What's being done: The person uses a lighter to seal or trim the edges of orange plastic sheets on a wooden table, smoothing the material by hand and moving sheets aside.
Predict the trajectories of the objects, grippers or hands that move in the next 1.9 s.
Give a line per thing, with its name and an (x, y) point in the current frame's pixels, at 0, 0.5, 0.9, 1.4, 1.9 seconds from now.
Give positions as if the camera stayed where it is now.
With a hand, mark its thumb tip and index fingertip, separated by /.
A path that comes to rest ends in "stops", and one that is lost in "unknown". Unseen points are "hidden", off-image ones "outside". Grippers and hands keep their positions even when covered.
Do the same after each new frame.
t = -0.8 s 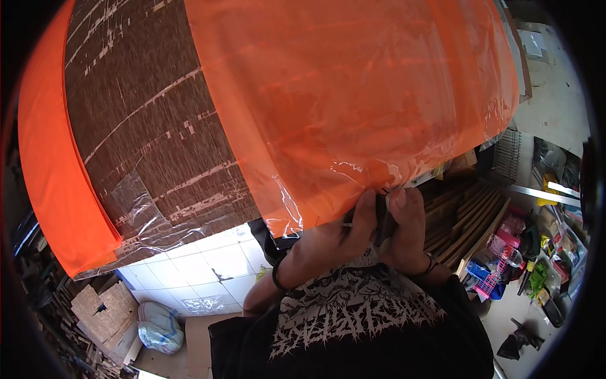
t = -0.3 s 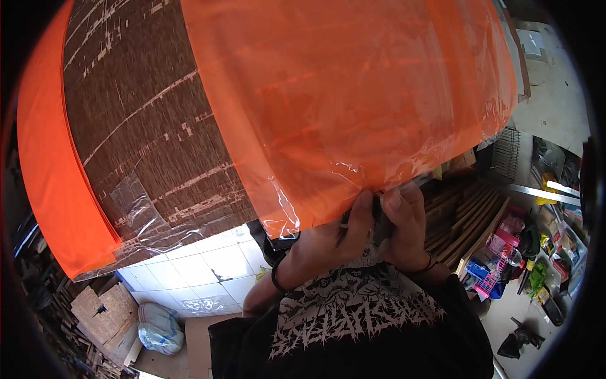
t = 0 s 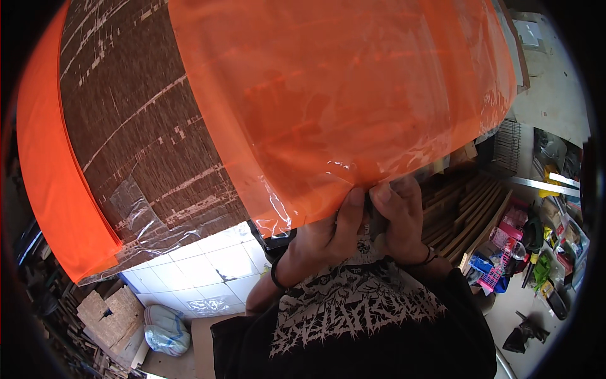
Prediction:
orange sheet with clear plastic cover: (350, 87) (356, 64) (371, 28) (399, 22) hidden
small metallic lighter: (376, 216) (440, 179) (488, 156) (522, 137) hidden
left hand: (354, 189)/(364, 182) (342, 187)/(349, 174) (324, 202)/(333, 190) (271, 209)/(302, 205) unknown
right hand: (381, 183)/(361, 173) (467, 165)/(437, 146) (513, 135)/(503, 128) (515, 116)/(511, 121) unknown

